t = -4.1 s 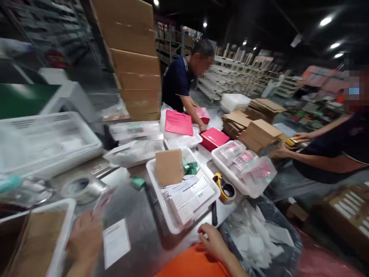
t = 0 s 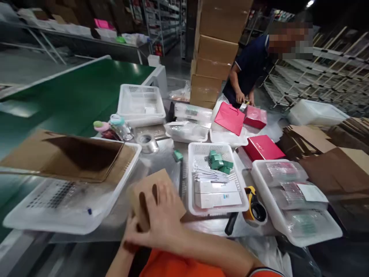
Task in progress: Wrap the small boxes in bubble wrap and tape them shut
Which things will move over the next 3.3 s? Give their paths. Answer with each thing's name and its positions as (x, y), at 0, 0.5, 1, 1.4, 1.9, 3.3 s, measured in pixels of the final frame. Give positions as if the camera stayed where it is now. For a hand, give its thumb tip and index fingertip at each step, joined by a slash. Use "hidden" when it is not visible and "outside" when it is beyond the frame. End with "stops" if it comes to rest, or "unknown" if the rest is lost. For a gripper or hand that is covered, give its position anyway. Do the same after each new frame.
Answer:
small brown cardboard box: (155, 199) (130, 208) (122, 209) (155, 211) (158, 215) (156, 217)
bunch of small green boxes: hidden (108, 226) (125, 223) (145, 240) hidden (153, 238)
right hand: (133, 237)/(146, 187) (180, 169)/(175, 155) (165, 221)/(162, 230) (150, 225)/(139, 213) (154, 232)/(144, 220) (149, 259)/(148, 231)

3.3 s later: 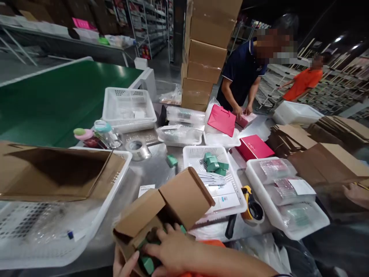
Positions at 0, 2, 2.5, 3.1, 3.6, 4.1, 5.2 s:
white order slip with barcode: (146, 191) (144, 195) (107, 269) (134, 224) (148, 225) (147, 228) (146, 230)
small brown cardboard box: (153, 231) (157, 167) (149, 182) (140, 184) stops
bunch of small green boxes: (151, 255) (160, 176) (156, 190) (145, 193) stops
left hand: (138, 246)/(127, 231) (147, 202)/(134, 200) (107, 256)/(103, 255) (126, 226)/(125, 215) (132, 219)/(141, 216) (135, 228)/(133, 234) (131, 225)/(135, 230)
right hand: outside/(145, 248) (175, 171)/(182, 167) (168, 185)/(174, 181) (162, 192)/(167, 184) (145, 241)/(154, 235) (150, 231)/(163, 233) (152, 229)/(163, 230)

